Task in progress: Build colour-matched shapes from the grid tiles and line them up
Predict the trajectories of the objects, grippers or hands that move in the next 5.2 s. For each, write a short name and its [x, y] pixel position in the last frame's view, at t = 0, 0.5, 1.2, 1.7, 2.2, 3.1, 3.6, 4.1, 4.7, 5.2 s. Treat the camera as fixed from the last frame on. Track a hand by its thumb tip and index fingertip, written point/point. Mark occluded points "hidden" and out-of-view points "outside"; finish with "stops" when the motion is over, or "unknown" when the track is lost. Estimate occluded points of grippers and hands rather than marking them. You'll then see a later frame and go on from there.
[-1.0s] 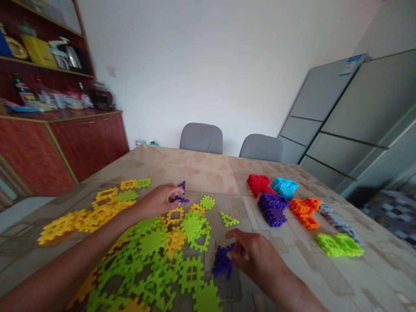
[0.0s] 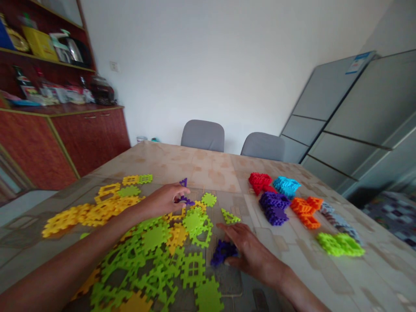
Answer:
purple triangle tile stack: [222, 256] [222, 256] [222, 256] [222, 256] [222, 256] [222, 256] [222, 256] [225, 251] [223, 250] [233, 248]
purple triangle tile: [186, 201] [188, 202] [213, 234] [225, 244] [225, 244] [225, 244] hidden hidden hidden hidden
purple triangle tile: [183, 182] [183, 182] [183, 182] [183, 182] [183, 182] [210, 204] [227, 239] [225, 248] hidden hidden
left hand: [185, 204]/[190, 195] [187, 206]/[192, 197] [208, 240]/[221, 207] [206, 225]/[216, 205] [198, 202]/[204, 194] [205, 217]/[215, 188] [212, 258]/[232, 217] [212, 268]/[235, 229] [207, 227]/[220, 207] [209, 228]/[221, 214]
right hand: [231, 262]/[215, 228] [229, 260]/[217, 227] [222, 246]/[223, 240] [233, 241]/[237, 243] [237, 258]/[235, 248] [241, 225]/[240, 225] [237, 244]/[236, 239] [238, 256]/[235, 244] [231, 260]/[216, 236] [240, 250]/[221, 231]

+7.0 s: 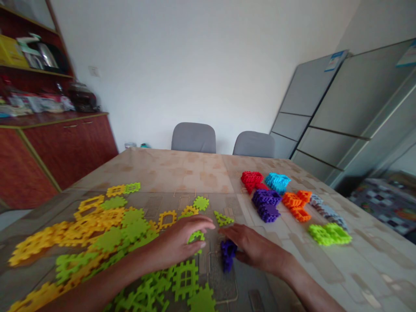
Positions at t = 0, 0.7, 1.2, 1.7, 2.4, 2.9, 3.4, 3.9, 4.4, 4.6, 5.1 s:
purple triangle tile stack: [228, 253] [292, 244] [290, 236] [289, 236] [283, 217] [281, 215] [281, 214] [280, 214] [279, 211] [279, 211] [278, 208]
right hand: [238, 253]/[217, 243] [300, 245]/[281, 228] [302, 233]/[288, 221] [287, 242]/[291, 223] [284, 224]/[283, 207] [287, 217]/[284, 207] [289, 221]/[283, 208] [288, 225]/[284, 207] [285, 224]/[281, 204] [284, 222]/[280, 204] [282, 212]/[285, 199]

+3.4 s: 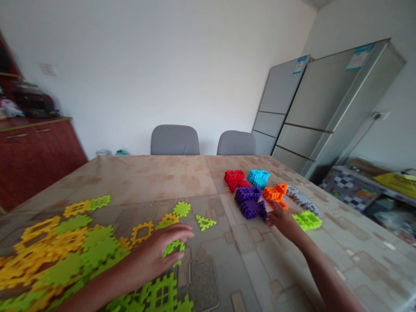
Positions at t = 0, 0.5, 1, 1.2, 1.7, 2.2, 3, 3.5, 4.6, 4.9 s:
left hand: [178, 252]/[192, 236] [178, 252]/[192, 237] [178, 253]/[192, 237] [178, 254]/[192, 238] [177, 254]/[191, 238] [177, 255]/[193, 239] [177, 255]/[192, 240] [178, 253]/[193, 239] [114, 195]/[124, 183] [93, 247]/[114, 223]
right hand: [269, 215]/[264, 203] [268, 219]/[264, 202] [266, 218]/[262, 199] [265, 217]/[260, 199] [262, 208]/[264, 194] [249, 210]/[261, 192] [245, 205]/[255, 188] [271, 202]/[271, 198] [267, 201]/[267, 192] [206, 273]/[194, 247]

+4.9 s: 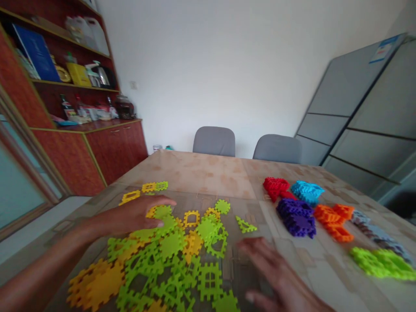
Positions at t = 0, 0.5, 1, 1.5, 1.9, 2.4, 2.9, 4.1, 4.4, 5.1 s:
green square tile: [225, 303] [226, 280] [230, 274] [230, 274] [230, 274] [230, 273] [242, 255] [231, 290] [231, 286] [234, 273]
green square tile: [166, 224] [164, 227] [165, 226] [180, 233] [215, 300] [212, 302] [225, 302] [231, 297] [231, 291] [234, 276]
green square tile: [172, 244] [172, 244] [172, 244] [172, 244] [172, 244] [172, 244] [172, 244] [172, 244] [172, 244] [194, 248]
left hand: [165, 219]/[176, 205] [171, 238]/[180, 218] [162, 232]/[177, 218] [182, 247]/[195, 218] outside/[231, 285] outside/[221, 295] outside/[230, 290] [191, 255]/[203, 246] [170, 229]/[178, 219] [189, 258]/[205, 228]
right hand: [252, 276]/[241, 246] [215, 311]/[205, 260] [247, 216]/[238, 212] [247, 219]/[239, 219] [248, 220]/[240, 221] [238, 309]/[224, 251] [250, 280]/[236, 233] outside/[226, 267] outside/[225, 272] [256, 260]/[244, 244]

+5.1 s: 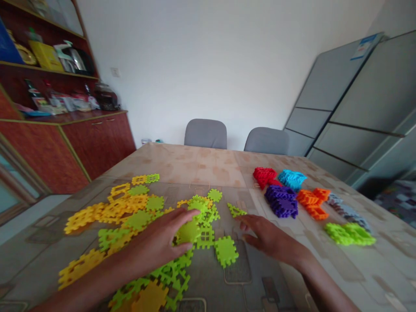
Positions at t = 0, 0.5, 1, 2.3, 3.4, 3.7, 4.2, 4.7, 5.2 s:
green square tile: [188, 232] [226, 248] [226, 249] hidden hidden hidden hidden hidden hidden
green square tile: [198, 206] [199, 208] [199, 210] [225, 249] [228, 252] [229, 253] hidden hidden hidden
green square tile: hidden hidden hidden [201, 204] [195, 204] [197, 198] [223, 229] [227, 250] [228, 250]
left hand: [184, 241]/[199, 213] [211, 227]/[220, 210] [196, 220]/[203, 197] [211, 262]/[235, 230] [188, 207]/[198, 200] [192, 200]/[196, 193] [217, 231]/[219, 210] [172, 215]/[178, 201] [158, 238]/[183, 211]
right hand: [246, 239]/[235, 226] [240, 237]/[232, 222] [230, 276]/[215, 235] [243, 217]/[235, 214] [232, 283]/[215, 238] [228, 243]/[222, 221] [225, 247]/[219, 220] [230, 266]/[220, 233] [222, 203]/[213, 190]

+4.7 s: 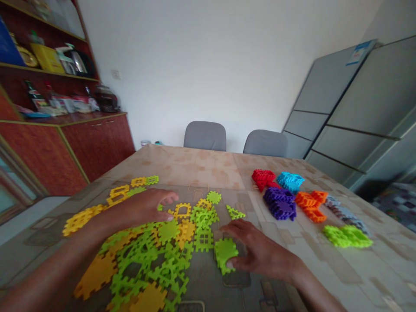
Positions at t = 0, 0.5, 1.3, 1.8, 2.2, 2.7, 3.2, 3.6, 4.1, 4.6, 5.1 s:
green square tile: [226, 257] [228, 256] [228, 256] [228, 256] [228, 256] [227, 257] [232, 259] [234, 257] [236, 255] [237, 254] [253, 251]
green square tile: [214, 198] [214, 197] [228, 239] [227, 252] hidden hidden hidden hidden hidden hidden hidden
green square tile: [168, 231] [169, 229] [172, 230] [203, 236] [228, 248] [228, 252] [232, 254] [234, 252] [236, 251] [238, 249] [255, 247]
left hand: [171, 217]/[177, 203] [157, 241]/[182, 213] [159, 241]/[186, 216] [193, 249]/[210, 216] [215, 269]/[228, 225] [194, 267]/[209, 236] [198, 281]/[215, 257] [172, 233]/[183, 220] [191, 261]/[207, 239] [220, 285]/[226, 230] [238, 266]/[247, 225]
right hand: [228, 268]/[219, 235] [221, 205]/[212, 192] [243, 253]/[219, 214] [249, 230]/[238, 206] [245, 241]/[236, 218] [230, 285]/[214, 241] [238, 287]/[219, 248] [244, 279]/[221, 240] [246, 283]/[223, 238] [247, 283]/[230, 230] [264, 277]/[245, 230]

